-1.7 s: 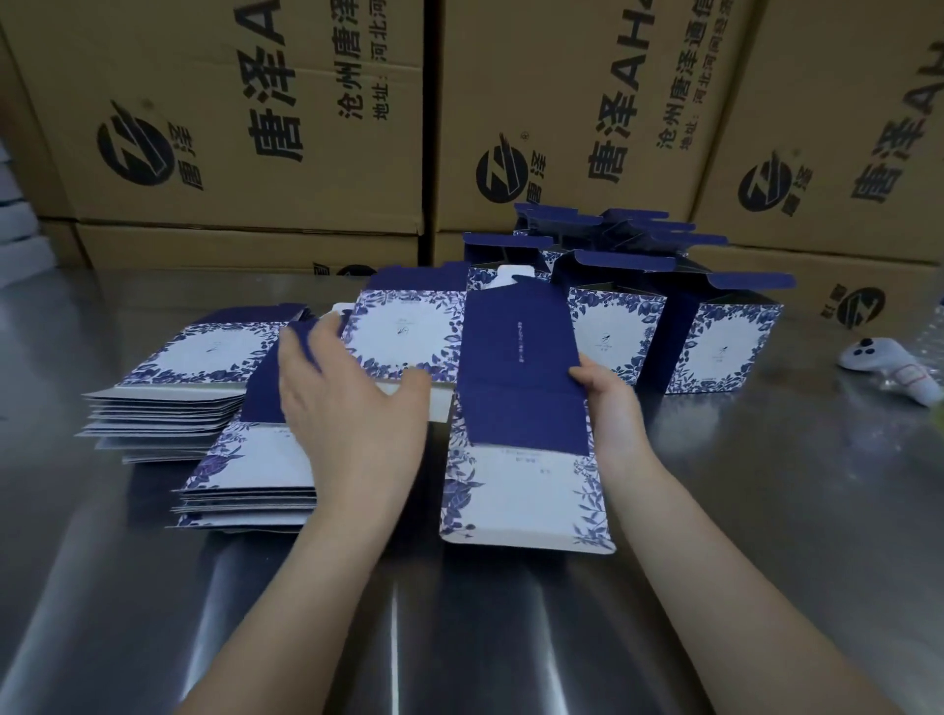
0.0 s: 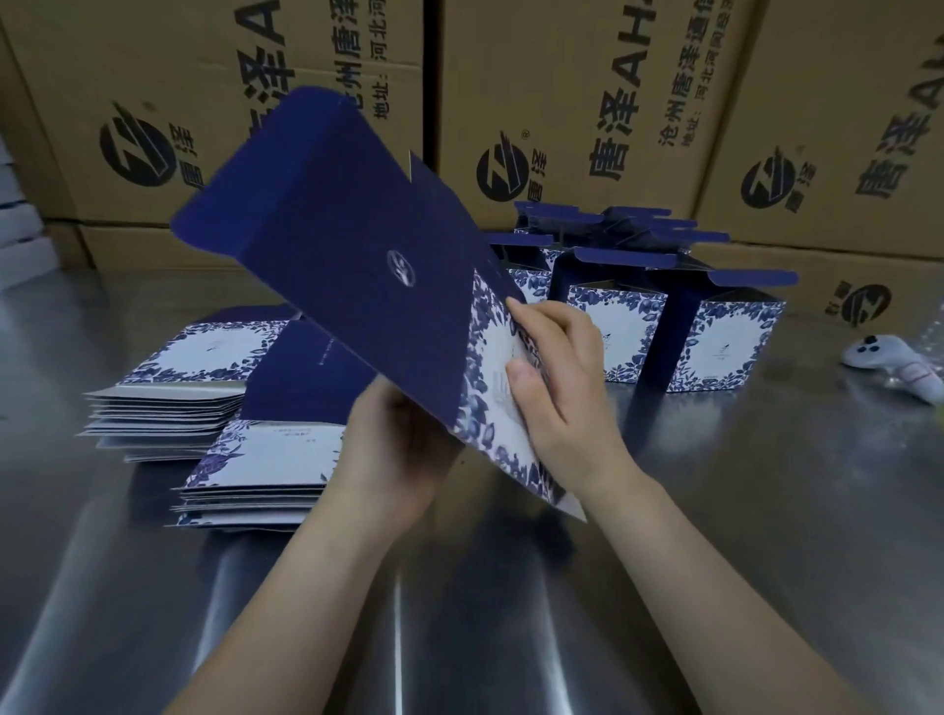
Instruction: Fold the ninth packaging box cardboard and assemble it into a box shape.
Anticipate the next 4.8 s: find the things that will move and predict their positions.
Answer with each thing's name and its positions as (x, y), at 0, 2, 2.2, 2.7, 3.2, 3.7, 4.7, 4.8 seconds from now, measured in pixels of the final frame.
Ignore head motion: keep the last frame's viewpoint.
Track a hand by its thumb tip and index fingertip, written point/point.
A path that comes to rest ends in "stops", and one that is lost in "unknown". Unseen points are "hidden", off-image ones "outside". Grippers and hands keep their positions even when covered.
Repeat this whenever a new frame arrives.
navy and white floral cardboard box: (435, 324) (425, 356) (444, 354) (474, 360) (470, 359) (528, 330) (470, 309) (457, 302)
right hand: (519, 350)/(512, 299) (522, 333)/(520, 277) (592, 315)/(565, 301) (571, 363)/(561, 381) (563, 461)/(513, 369) (598, 318)/(563, 323) (577, 352)/(554, 290) (551, 360)/(538, 291)

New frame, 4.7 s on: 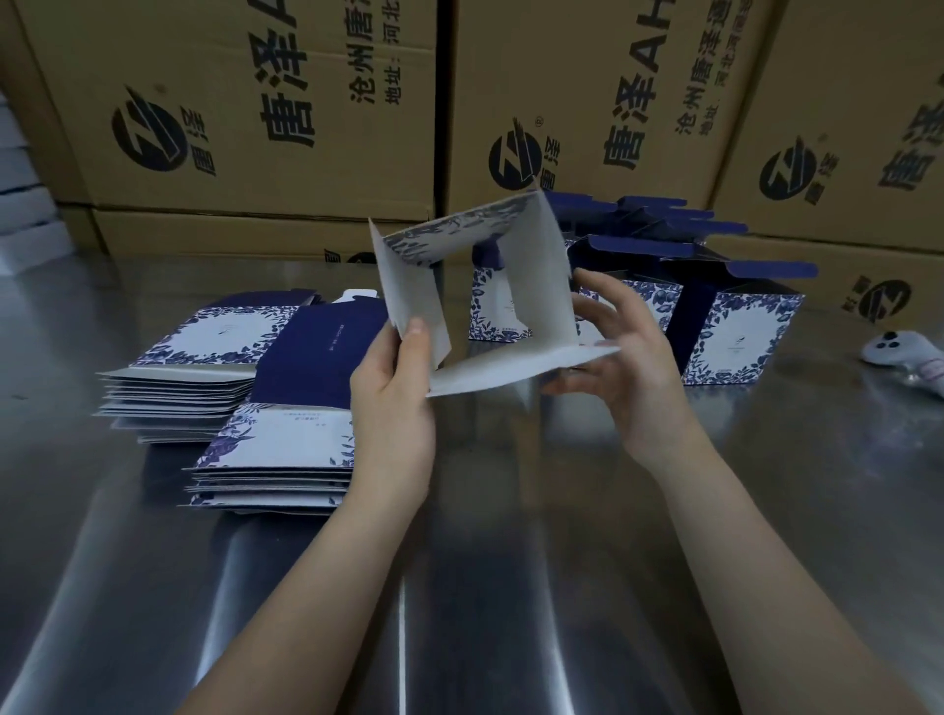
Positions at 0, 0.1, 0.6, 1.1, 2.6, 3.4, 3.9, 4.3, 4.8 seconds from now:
navy and white floral cardboard box: (484, 295) (470, 288) (476, 283) (504, 297) (504, 312) (515, 331) stops
left hand: (427, 322)/(458, 324) (418, 319)/(451, 327) (431, 333)/(459, 320) (452, 329)/(422, 285) (472, 363)/(404, 271) (481, 380)/(482, 284) (509, 373)/(494, 292) (479, 368)/(485, 294) (459, 345)/(474, 282)
right hand: (591, 341)/(569, 277) (564, 348)/(552, 278) (568, 305)/(540, 300) (588, 299)/(572, 301) (547, 317)/(555, 306) (574, 314)/(570, 262) (586, 310)/(580, 247) (611, 308)/(599, 246) (592, 302)/(616, 234)

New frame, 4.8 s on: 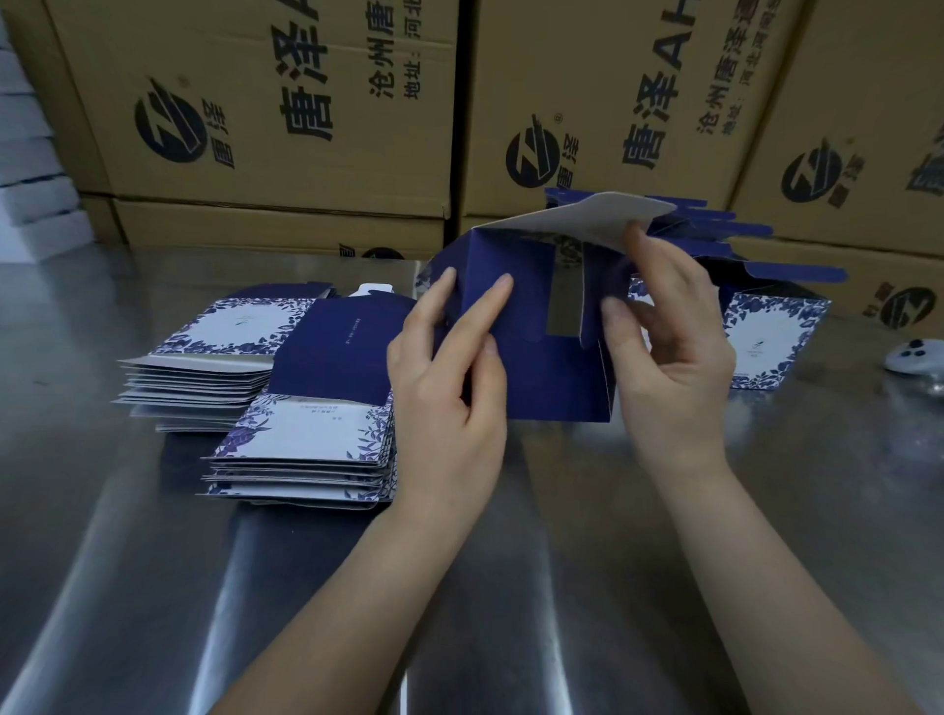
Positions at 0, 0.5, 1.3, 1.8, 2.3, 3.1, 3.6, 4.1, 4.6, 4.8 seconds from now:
navy and white floral cardboard box: (538, 321) (550, 335) (545, 344) (544, 348) (537, 352) (530, 355) (526, 361) (533, 356) (548, 358) (550, 359)
left hand: (481, 341)/(498, 277) (494, 335)/(520, 292) (479, 327)/(480, 281) (478, 320)/(488, 264) (502, 342)/(498, 278) (497, 353)/(436, 248) (494, 355)/(428, 260) (491, 363)/(438, 249) (514, 394)/(465, 248) (518, 398)/(465, 257)
right hand: (618, 301)/(645, 231) (606, 301)/(674, 229) (588, 311)/(614, 237) (580, 311)/(581, 281) (559, 337)/(574, 274) (531, 358)/(569, 253) (529, 360)/(561, 271) (555, 335)/(566, 262) (541, 345)/(583, 275) (544, 348)/(582, 280)

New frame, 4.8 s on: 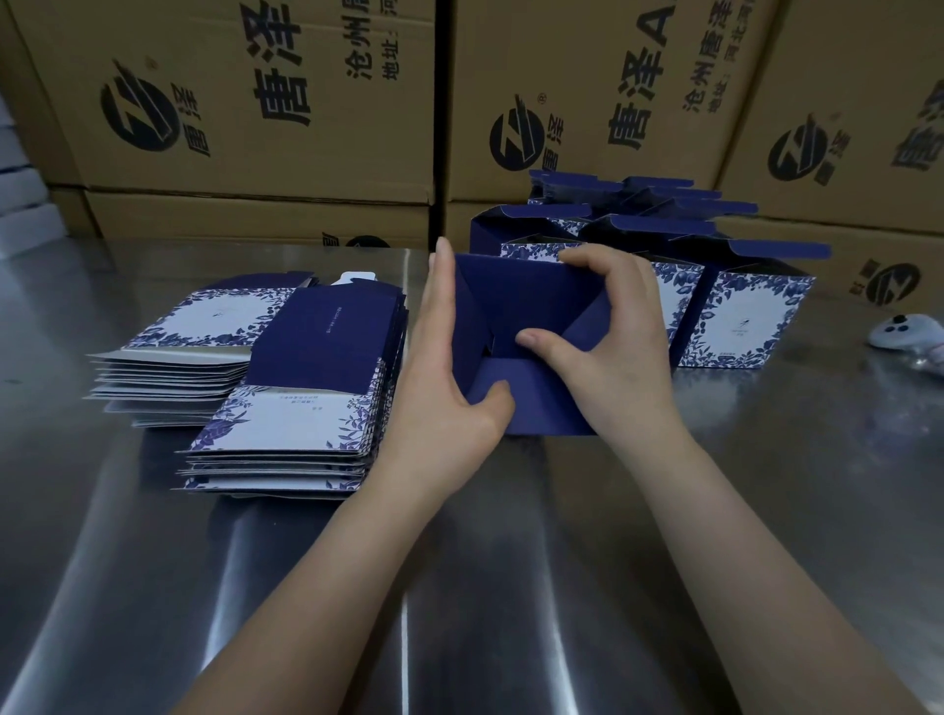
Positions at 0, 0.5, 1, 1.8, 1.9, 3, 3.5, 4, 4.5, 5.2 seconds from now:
navy and white floral cardboard box: (531, 342) (529, 341) (525, 333) (552, 269) (551, 271) (490, 325) (512, 313) stops
left hand: (500, 382)/(441, 239) (506, 379)/(438, 229) (487, 336)/(448, 245) (376, 319)/(386, 301) (385, 301)/(387, 296) (435, 338)/(432, 322) (457, 355)/(423, 288) (447, 353)/(425, 306) (449, 351)/(423, 300) (442, 350)/(417, 292)
right hand: (525, 331)/(562, 260) (529, 321)/(558, 247) (502, 322)/(553, 240) (657, 252)/(631, 241) (675, 252)/(614, 235) (478, 342)/(450, 325) (471, 341)/(476, 316) (457, 350)/(461, 366) (452, 348)/(460, 366) (457, 330)/(467, 354)

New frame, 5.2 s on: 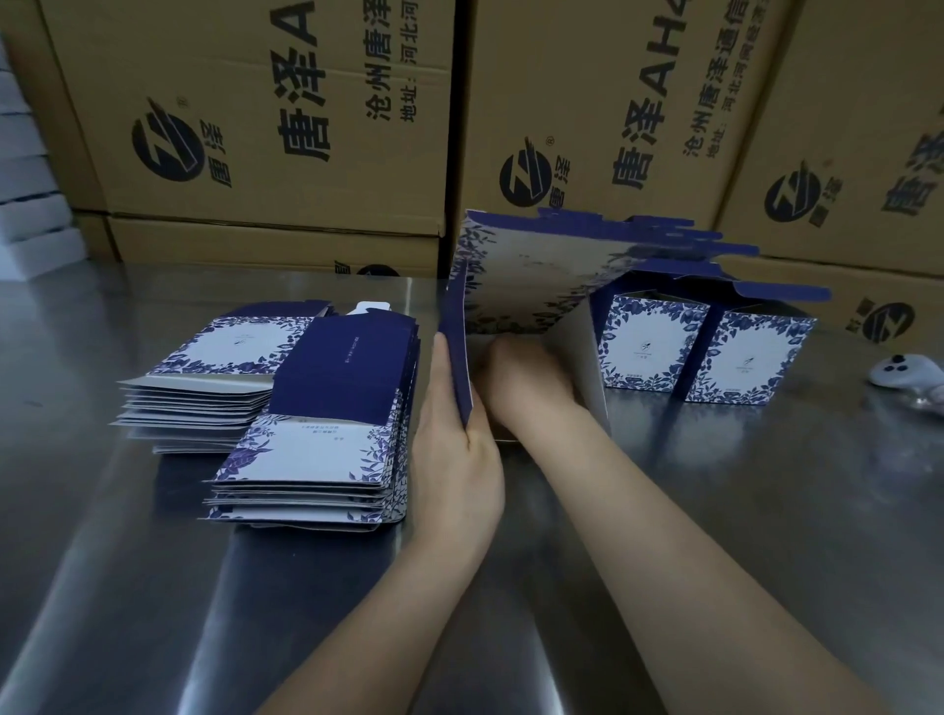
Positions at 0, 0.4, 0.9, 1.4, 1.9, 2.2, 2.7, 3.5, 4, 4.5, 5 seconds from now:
navy and white floral cardboard box: (528, 346) (535, 343) (524, 347) (522, 345) (516, 345) (536, 354) (511, 404) (514, 418) stops
left hand: (464, 384)/(439, 327) (469, 386)/(444, 326) (463, 385)/(440, 330) (456, 381)/(435, 334) (451, 373)/(434, 326) (465, 363)/(447, 308) (443, 356)/(429, 282) (454, 375)/(483, 334) (463, 369)/(472, 340) (458, 379)/(469, 351) (448, 349)/(416, 286)
right hand: (473, 363)/(484, 387) (475, 390)/(487, 409) (492, 367)/(495, 385) (453, 389)/(466, 407) (440, 374)/(446, 401) (493, 354)/(452, 307) (645, 286)/(634, 245) (554, 358)/(542, 308) (550, 359)/(537, 334) (558, 372)/(539, 342) (560, 345)/(580, 295)

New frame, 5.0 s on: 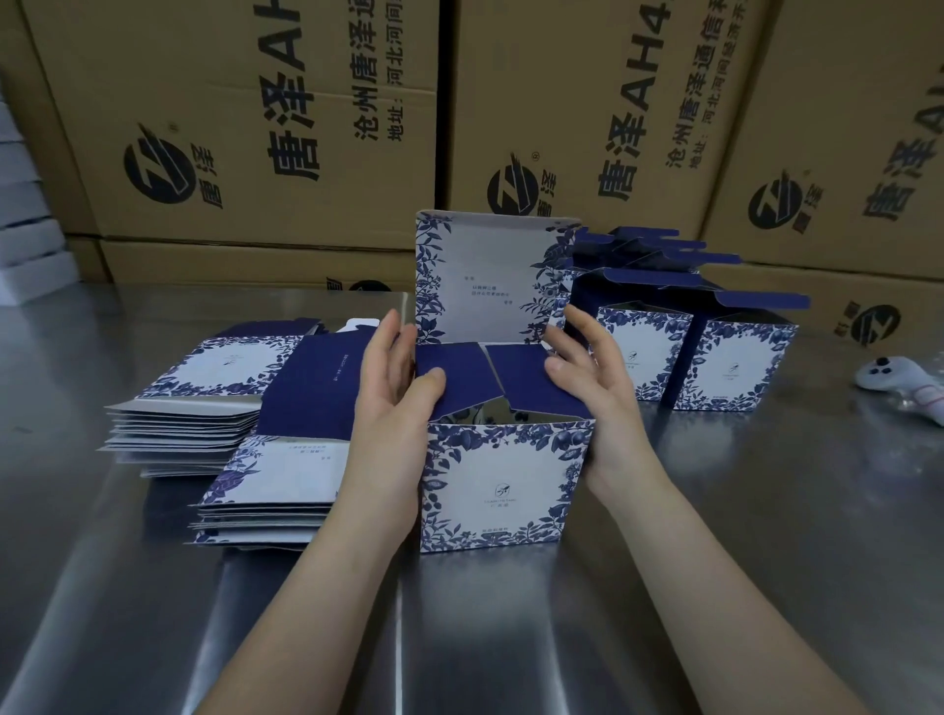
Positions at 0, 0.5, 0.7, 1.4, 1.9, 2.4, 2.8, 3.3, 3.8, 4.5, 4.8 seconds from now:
navy and white floral cardboard box: (500, 433) (499, 441) (497, 440) (489, 420) (492, 418) (489, 415) (484, 416) (483, 417) (485, 414) (483, 416) (478, 408)
left hand: (432, 367)/(398, 305) (411, 361)/(441, 348) (424, 379)/(439, 347) (446, 383)/(431, 327) (453, 385)/(460, 341) (446, 393)/(482, 372) (487, 394)/(495, 374) (485, 393)/(493, 378) (459, 386)/(462, 373) (433, 372)/(465, 365) (436, 369)/(448, 340)
right hand: (542, 360)/(561, 310) (563, 360)/(535, 346) (550, 364)/(534, 353) (531, 388)/(522, 359) (532, 391)/(527, 366) (536, 392)/(528, 376) (497, 406)/(498, 377) (494, 397)/(499, 382) (520, 391)/(512, 377) (535, 381)/(522, 373) (516, 373)/(507, 362)

